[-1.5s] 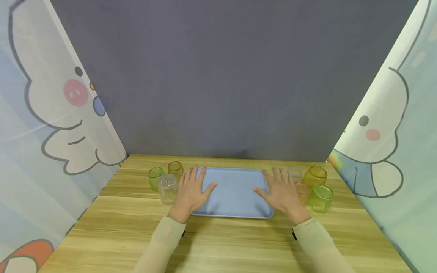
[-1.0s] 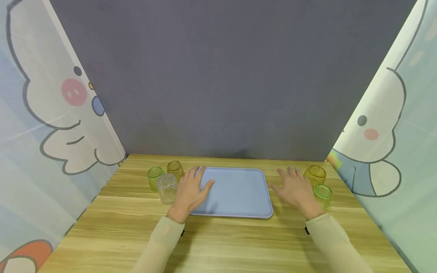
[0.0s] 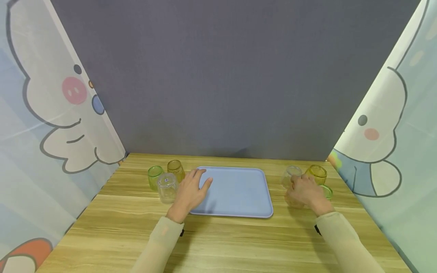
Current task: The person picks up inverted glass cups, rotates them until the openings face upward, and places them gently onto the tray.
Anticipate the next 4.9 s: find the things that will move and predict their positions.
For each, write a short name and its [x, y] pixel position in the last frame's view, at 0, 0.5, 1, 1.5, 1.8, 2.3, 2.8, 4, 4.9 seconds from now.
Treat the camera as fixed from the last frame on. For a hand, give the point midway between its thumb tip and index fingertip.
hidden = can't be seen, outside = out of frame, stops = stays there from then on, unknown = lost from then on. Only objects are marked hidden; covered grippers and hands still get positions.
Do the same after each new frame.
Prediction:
pink glass cup: [296, 196] [293, 193] [284, 185] [279, 179] [275, 176] [267, 175] [259, 176] [242, 181] [236, 185]
left hand: [207, 176] [209, 177] [209, 177] [211, 173] [211, 171] [215, 171] [216, 171] [226, 178] [229, 182]
right hand: [295, 193] [295, 188] [289, 182] [284, 176] [282, 174] [275, 173] [267, 175] [249, 180] [242, 184]

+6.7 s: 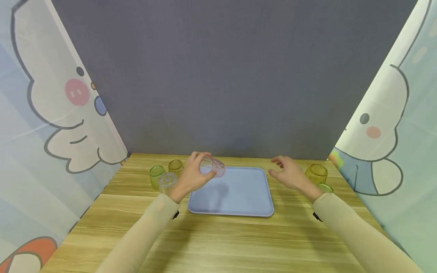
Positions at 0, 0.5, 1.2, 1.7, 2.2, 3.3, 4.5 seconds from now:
pink glass cup: [213, 167] [212, 165] [207, 163] stops
right hand: [272, 167] [279, 164] [286, 164] [289, 167] [289, 170] [289, 173] [289, 174]

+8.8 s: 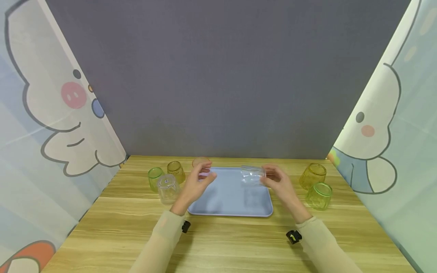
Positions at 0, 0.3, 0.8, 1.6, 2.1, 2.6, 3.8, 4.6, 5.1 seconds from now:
clear glass cup: [253, 176] [250, 178] [245, 180] [239, 180] [236, 179] [234, 182] [226, 183] [220, 179] [214, 176]
left hand: [212, 170] [214, 171] [218, 174] [222, 176] [225, 176] [226, 178] [217, 180] [212, 177] [210, 175]
right hand: [263, 175] [260, 177] [254, 180] [248, 180] [246, 180] [243, 181] [253, 184] [273, 178] [280, 179]

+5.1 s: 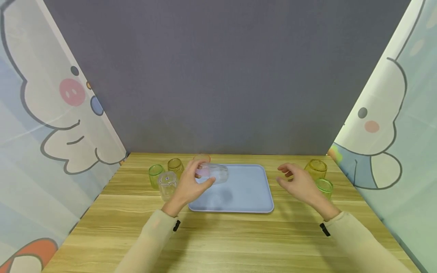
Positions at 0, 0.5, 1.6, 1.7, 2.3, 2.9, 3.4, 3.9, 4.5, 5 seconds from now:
clear glass cup: [215, 174] [209, 173] [203, 172] [202, 172] [201, 173] [201, 175] stops
left hand: [211, 172] [207, 171] [202, 172] [202, 172] [202, 173] stops
right hand: [280, 176] [288, 177] [309, 178] [310, 178] [321, 180] [322, 185] [322, 185] [321, 186] [319, 185] [317, 185]

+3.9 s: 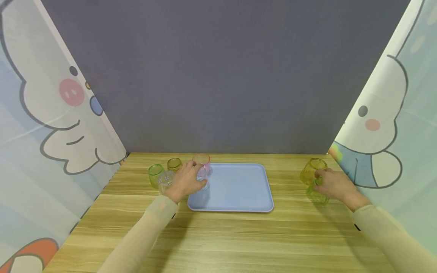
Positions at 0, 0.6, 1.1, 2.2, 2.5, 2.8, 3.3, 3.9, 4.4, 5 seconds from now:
green glass cup: [318, 192] [316, 191] [316, 190] [313, 188] [310, 186] [306, 182] [298, 179] [288, 174] [279, 172] [272, 172]
left hand: [203, 175] [202, 175] [203, 175] [204, 175] [204, 175] [204, 175] [204, 175] [206, 172] [209, 171] [211, 169]
right hand: [320, 185] [318, 184] [317, 184] [317, 184] [313, 181] [308, 178] [302, 171] [295, 169] [288, 169] [282, 170]

